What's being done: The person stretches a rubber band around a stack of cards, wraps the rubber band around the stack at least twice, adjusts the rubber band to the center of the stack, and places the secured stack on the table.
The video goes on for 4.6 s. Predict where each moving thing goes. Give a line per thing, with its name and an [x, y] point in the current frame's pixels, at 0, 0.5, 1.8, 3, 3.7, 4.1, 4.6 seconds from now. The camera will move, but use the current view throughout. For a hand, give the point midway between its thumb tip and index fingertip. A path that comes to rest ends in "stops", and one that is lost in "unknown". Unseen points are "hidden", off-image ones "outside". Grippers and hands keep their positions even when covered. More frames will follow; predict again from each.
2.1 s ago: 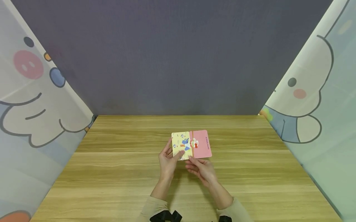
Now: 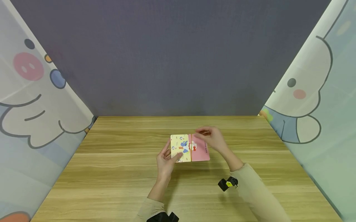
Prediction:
right hand: [195, 135] [194, 133] [193, 138] [196, 134] [207, 137] [206, 143] [203, 143]

